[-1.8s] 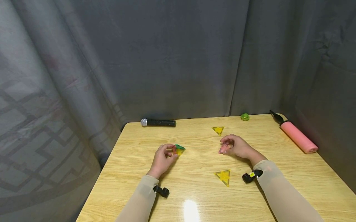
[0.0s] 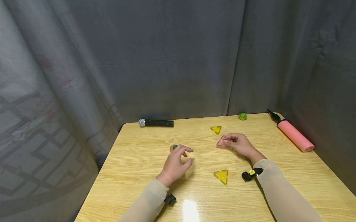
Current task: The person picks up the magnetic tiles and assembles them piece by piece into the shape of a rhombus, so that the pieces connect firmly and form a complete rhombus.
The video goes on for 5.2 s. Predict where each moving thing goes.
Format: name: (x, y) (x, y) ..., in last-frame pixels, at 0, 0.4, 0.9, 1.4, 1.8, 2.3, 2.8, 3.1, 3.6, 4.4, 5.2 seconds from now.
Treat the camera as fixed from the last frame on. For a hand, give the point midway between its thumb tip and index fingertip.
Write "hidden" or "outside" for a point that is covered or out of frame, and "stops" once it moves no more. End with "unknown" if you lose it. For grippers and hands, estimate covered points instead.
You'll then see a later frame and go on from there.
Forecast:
pink triangular magnetic tile: (222, 142) (224, 137) (227, 135) (227, 135) (227, 135) (227, 135) (226, 135) (226, 135) (226, 135) (224, 136) (221, 136)
yellow triangular magnetic tile: (222, 176) (222, 176) (222, 176) (222, 176) (224, 176) (224, 176) (223, 175) (222, 173) (219, 168) (213, 164) (210, 161)
left hand: (196, 157) (208, 166) (217, 175) (225, 182) (229, 187) (229, 190) (227, 188) (225, 186) (221, 182) (215, 177) (212, 173)
right hand: (227, 141) (229, 138) (232, 136) (232, 135) (232, 136) (232, 136) (231, 136) (231, 136) (231, 136) (230, 136) (227, 137)

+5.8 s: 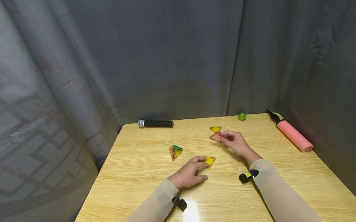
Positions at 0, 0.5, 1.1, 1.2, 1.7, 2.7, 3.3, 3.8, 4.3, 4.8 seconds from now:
pink triangular magnetic tile: (217, 137) (212, 139) (211, 141) (210, 141) (209, 145) (208, 149) (207, 151) stops
right hand: (223, 138) (219, 141) (217, 143) (216, 143) (215, 146) (214, 151) stops

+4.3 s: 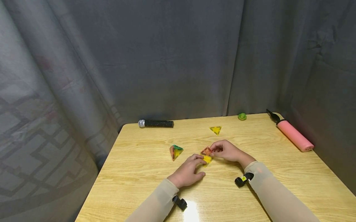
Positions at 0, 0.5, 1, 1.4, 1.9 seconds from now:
right hand: (213, 154) (214, 152) (219, 144) (223, 137) unknown

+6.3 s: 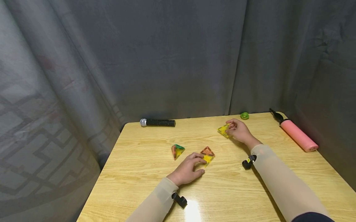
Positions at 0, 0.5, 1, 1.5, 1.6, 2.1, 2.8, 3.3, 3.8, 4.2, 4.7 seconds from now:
yellow triangular magnetic tile: (225, 130) (226, 131) (225, 133) (222, 132) (221, 133) (219, 136) (215, 143) (212, 150) (210, 155) (210, 157) (209, 158)
right hand: (230, 127) (232, 129) (231, 132) (229, 131) (228, 132) (225, 134) (221, 141) (217, 148) (216, 151) (214, 154) (213, 156)

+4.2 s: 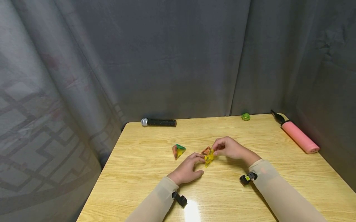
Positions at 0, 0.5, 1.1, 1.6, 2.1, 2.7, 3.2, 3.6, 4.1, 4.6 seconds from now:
pink triangular magnetic tile: (207, 151) (207, 151) (207, 152) (207, 153) (207, 153) (208, 153) (208, 152) (213, 150) (220, 152) (223, 153)
yellow triangular magnetic tile: (208, 160) (207, 160) (208, 160) (208, 160) (207, 160) (208, 160) (208, 160) (212, 157) (218, 159) (223, 160)
yellow triangular magnetic tile: (210, 157) (210, 158) (210, 159) (210, 159) (210, 159) (210, 159) (210, 159) (214, 157) (221, 158) (225, 159)
left hand: (208, 168) (208, 168) (208, 168) (207, 168) (208, 169) (208, 169) (207, 165) (203, 156) (181, 144) (178, 148)
right hand: (215, 154) (214, 156) (214, 156) (214, 154) (211, 159) (210, 159) (210, 159) (215, 156) (223, 157) (228, 159)

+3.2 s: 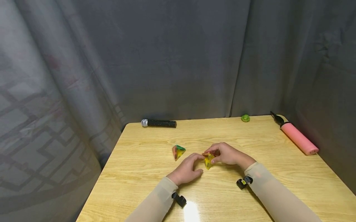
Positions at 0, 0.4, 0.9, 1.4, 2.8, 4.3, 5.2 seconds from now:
green, pink and yellow magnetic tile pyramid: (178, 152) (178, 152) (178, 152) (179, 151) (178, 155) (188, 158) (192, 159)
pink triangular magnetic tile: (207, 153) (212, 151) (219, 153) (223, 154) (223, 154) (213, 152) (209, 153)
yellow triangular magnetic tile: (207, 161) (212, 158) (218, 159) (222, 161) (222, 160) (213, 159) (208, 160)
yellow triangular magnetic tile: (210, 160) (213, 158) (220, 159) (225, 160) (224, 160) (214, 158) (210, 159)
left hand: (206, 166) (203, 157) (181, 145) (178, 149) (181, 155) (190, 158) (194, 159)
right hand: (210, 160) (215, 157) (223, 158) (228, 160) (228, 159) (218, 157) (214, 158)

